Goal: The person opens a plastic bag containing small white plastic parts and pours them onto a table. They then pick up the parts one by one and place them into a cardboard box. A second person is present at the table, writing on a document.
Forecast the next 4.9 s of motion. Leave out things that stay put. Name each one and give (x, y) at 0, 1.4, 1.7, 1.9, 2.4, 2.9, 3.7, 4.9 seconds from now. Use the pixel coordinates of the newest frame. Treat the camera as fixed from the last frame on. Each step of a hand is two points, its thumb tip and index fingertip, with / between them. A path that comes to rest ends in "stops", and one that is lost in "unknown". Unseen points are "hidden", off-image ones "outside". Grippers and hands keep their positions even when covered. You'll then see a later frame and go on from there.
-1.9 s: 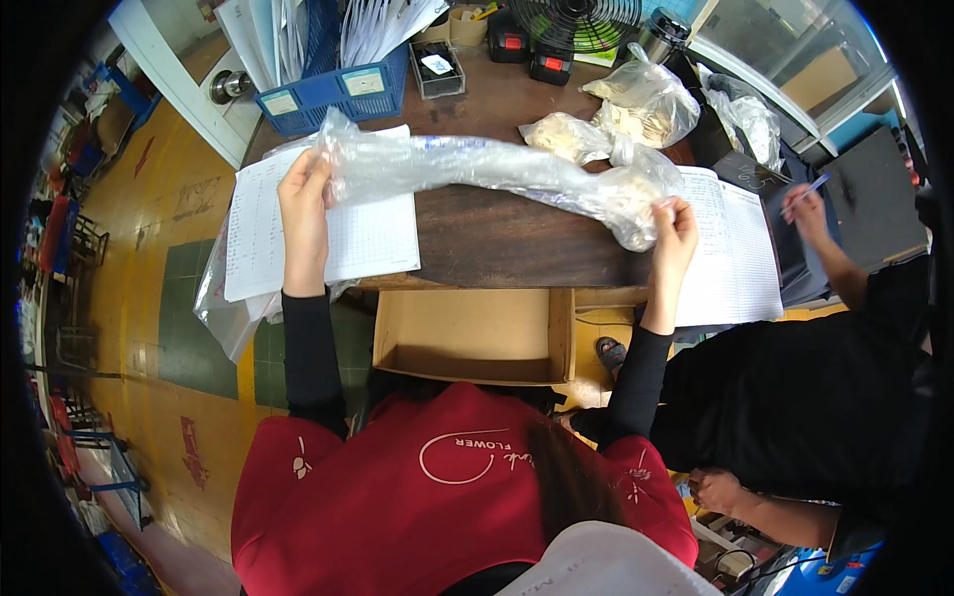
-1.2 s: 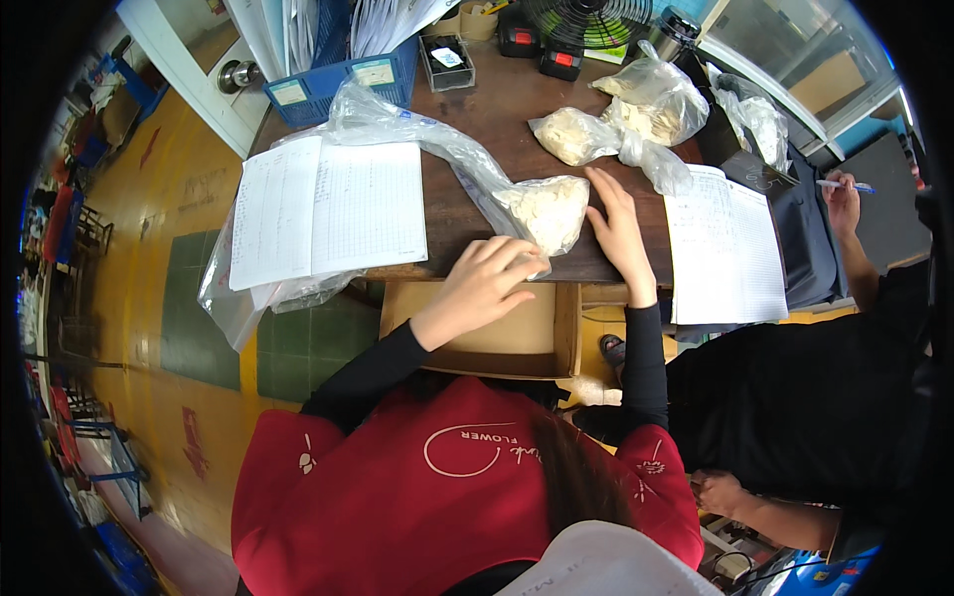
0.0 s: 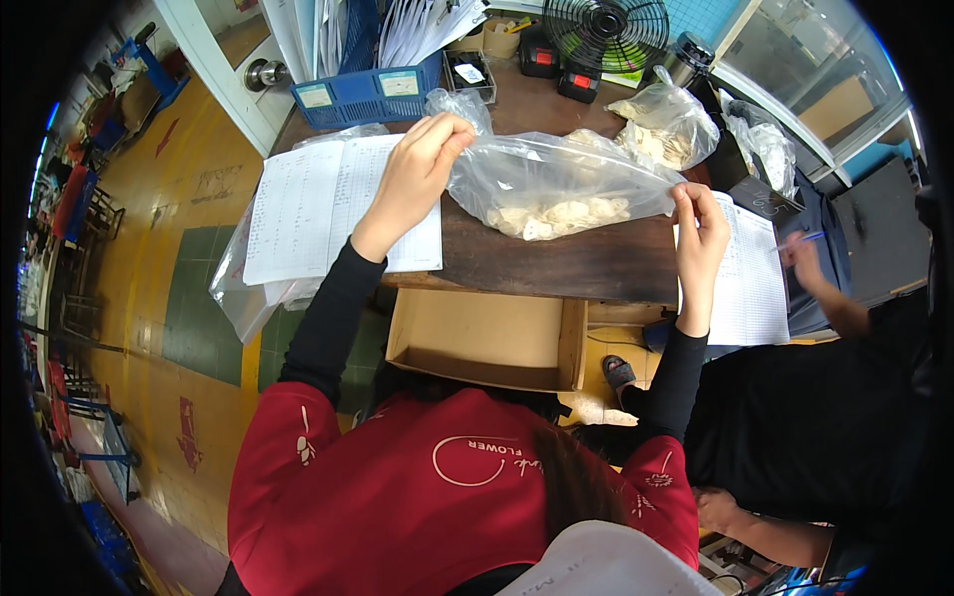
large clear plastic bag: (552, 179) (527, 128) (557, 140) (566, 169) (636, 128) (630, 98) (631, 92) (594, 60)
small knotted bag of cream parts: hidden (702, 192) (707, 216) (689, 170) stops
pile of small white plastic parts: (559, 218) (533, 164) (562, 172) (575, 170) (607, 166) (566, 162) (563, 178) (536, 172)
left hand: (469, 139)/(462, 137) (553, 68)/(559, 56) (604, 81)/(606, 67) (645, 135)/(636, 100) (534, 200)/(530, 147) (524, 194)/(513, 158) (517, 177)/(527, 158) (515, 153)/(515, 140)
right hand: (675, 189)/(676, 193) (732, 200)/(738, 172) (671, 206)/(696, 168) (630, 177)/(650, 141) (707, 94)/(703, 76) (707, 23)/(698, 22) (604, 145)/(658, 97) (557, 100)/(548, 102)

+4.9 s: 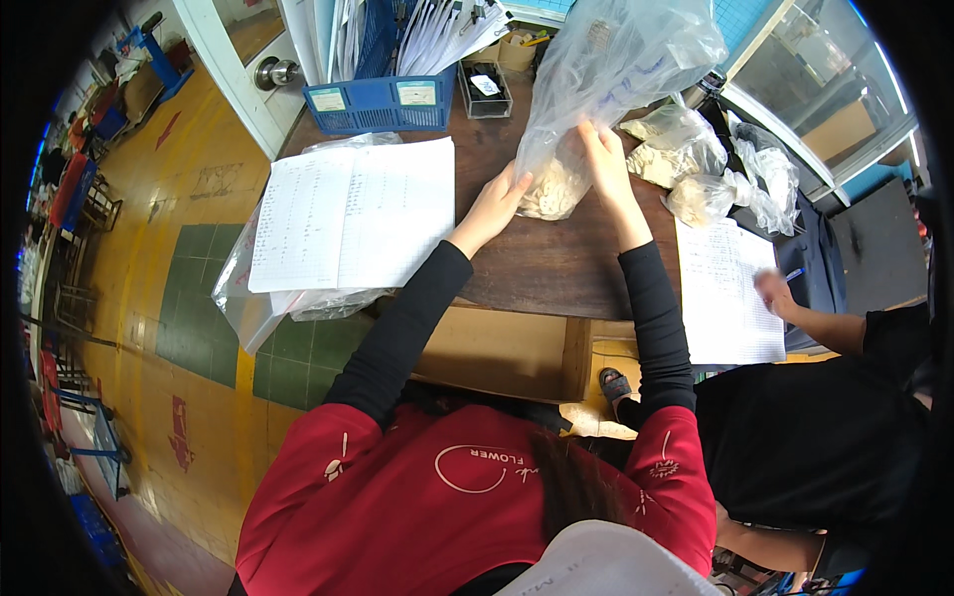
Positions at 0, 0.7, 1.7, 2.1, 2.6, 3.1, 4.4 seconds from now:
large clear plastic bag: (614, 82) (645, 85) (684, 122) (682, 119) (688, 151) (700, 161) (660, 99)
left hand: (531, 172)/(529, 157) (528, 168)/(519, 145) (515, 168)/(515, 160) (510, 178)/(512, 169) (539, 201)/(535, 152) (557, 190)/(554, 143) (493, 130)/(492, 121)
right hand: (576, 120)/(565, 121) (591, 127)/(573, 135) (616, 137)/(593, 142) (613, 135)/(592, 137) (626, 149)/(608, 137) (638, 160)/(619, 145) (607, 104)/(588, 103)

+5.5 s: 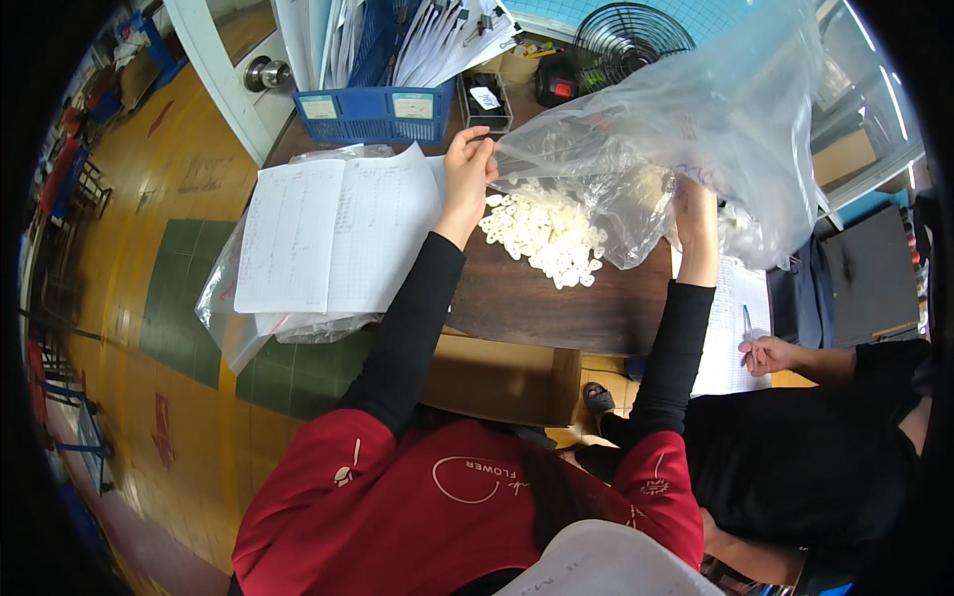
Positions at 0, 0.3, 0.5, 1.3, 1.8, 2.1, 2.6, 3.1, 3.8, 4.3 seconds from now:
large clear plastic bag: (686, 134) (718, 205) (753, 281) (676, 331) (571, 345) (574, 342) (618, 414) (625, 386) (577, 339) (537, 271)
left hand: (491, 140)/(487, 130) (503, 142)/(496, 127) (541, 173)/(543, 158) (518, 288)/(519, 288) (408, 309)/(408, 273) (415, 357)/(428, 328) (485, 468)/(526, 298) (528, 384)/(537, 303) (543, 414)/(568, 384) (536, 305)/(520, 220)
right hand: (687, 164)/(676, 160) (716, 184)/(698, 173) (740, 201)/(718, 182) (728, 418)/(769, 355) (710, 383)/(742, 346) (689, 377)/(721, 337) (722, 404)/(724, 387) (726, 414)/(739, 405) (572, 380)/(614, 340) (527, 334)/(528, 283)

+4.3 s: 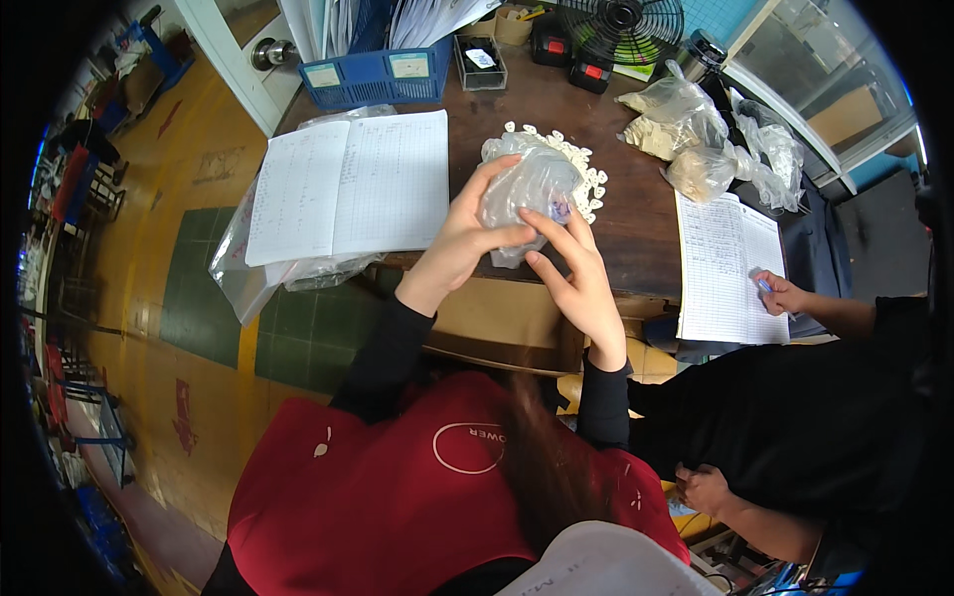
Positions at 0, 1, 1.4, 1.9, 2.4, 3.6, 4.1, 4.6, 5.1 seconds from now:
large clear plastic bag: (526, 191) outside (359, 24) (358, 37) stops
pile of small white plastic parts: (566, 167) (566, 167) (566, 167) (566, 167) (566, 167) (566, 167) (527, 162) (524, 160) (532, 163)
notebook with pink cover: (346, 186) (346, 186) (346, 186) (346, 186) (346, 186) (346, 186) (335, 184) (329, 174) (329, 174)
shallow cardboard box: (495, 323) (497, 321) (479, 326) (479, 326) (483, 335) (494, 352) stops
left hand: (532, 231)/(513, 154) (484, 374)/(490, 363) (488, 369)/(494, 371) (474, 394)/(489, 378) (451, 396)/(480, 386) (447, 262)/(459, 235) (411, 262)/(415, 250) (446, 235)/(449, 203) (526, 253)/(536, 209)
right hand: (527, 265)/(522, 210) (417, 21)/outside (380, 43)/(384, 28) (382, 62)/(398, 49) (584, 297)/(580, 276) (570, 244)/(592, 191) (552, 187)/(552, 150) (548, 216)/(548, 173) (575, 267)/(575, 227)

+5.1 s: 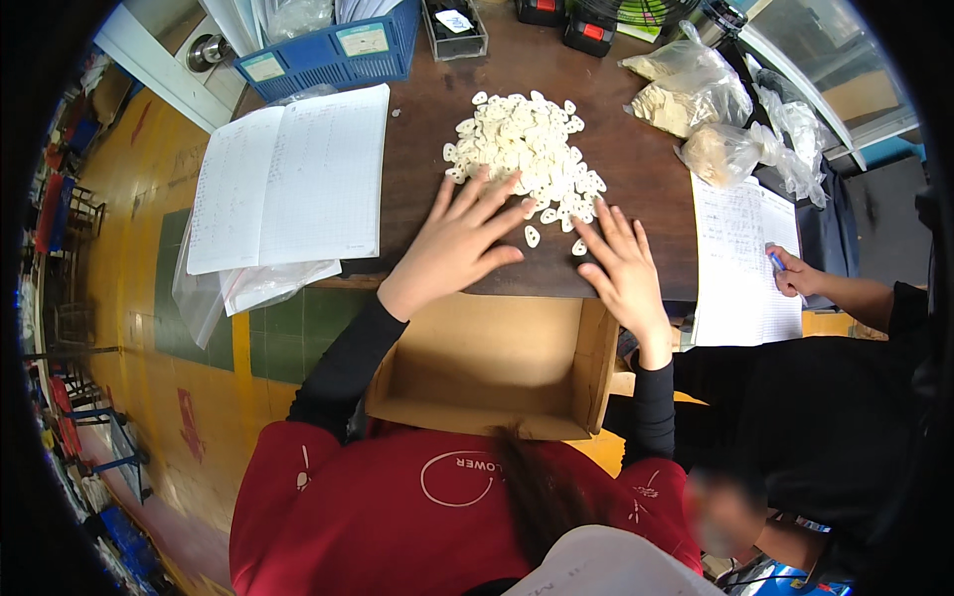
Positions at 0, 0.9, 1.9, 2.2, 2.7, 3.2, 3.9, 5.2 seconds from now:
notebook with pink cover: (286, 182) (286, 182) (285, 187) (301, 180) (319, 169) stops
small white teardrop plastic part: hidden hidden hidden hidden hidden hidden (588, 241) (525, 254)
left hand: (519, 256)/(529, 202) (499, 196)/(500, 139) (184, 284)/(190, 273) (225, 272)/(233, 231) (353, 250)/(348, 219) (501, 260)/(516, 213) (537, 257)/(554, 217) (506, 230)/(514, 212)
right hand: (578, 267)/(576, 220) (564, 275)/(590, 215) (525, 178)/(516, 137) (537, 166)/(531, 124) (509, 187)/(497, 147) (539, 237)/(536, 189) (582, 293)/(580, 253) (541, 296)/(532, 255)

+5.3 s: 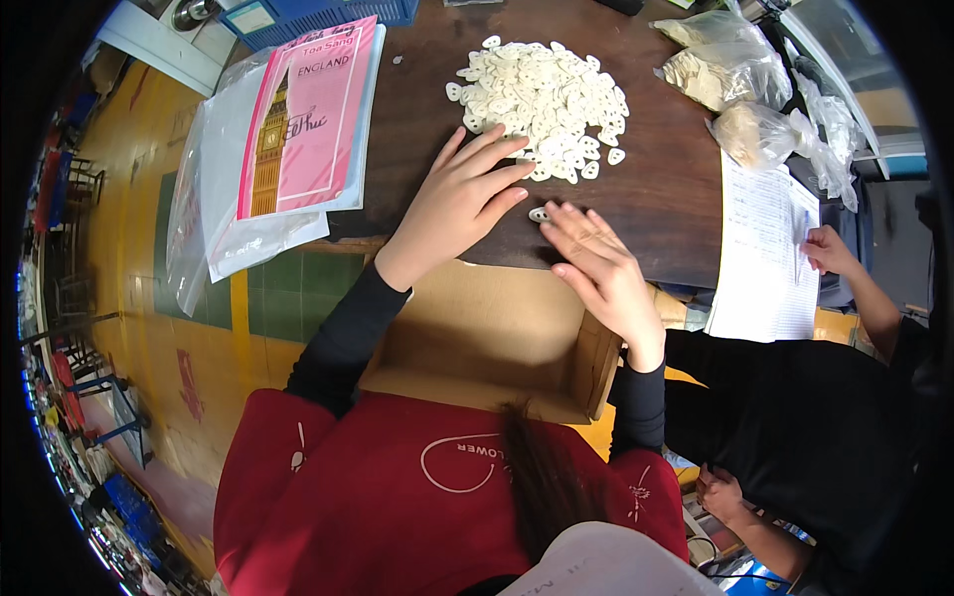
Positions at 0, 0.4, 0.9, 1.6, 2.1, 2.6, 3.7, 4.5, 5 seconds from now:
small white teardrop plastic part: (538, 215) (502, 263) (469, 334) stops
left hand: (518, 190)/(528, 169) (515, 182)/(529, 163) (503, 164)/(515, 147) (491, 181)/(526, 167) (460, 150)/(487, 136) (530, 204)/(541, 165) (523, 203)/(533, 183) (483, 166)/(508, 152) (470, 158)/(499, 144)
right hand: (552, 264)/(547, 218) (521, 315)/(508, 269) (525, 238)/(525, 198) (524, 299)/(507, 267) (512, 234)/(509, 187) (517, 317)/(498, 276) (568, 236)/(569, 194) (516, 303)/(503, 258) (516, 222)/(508, 177)

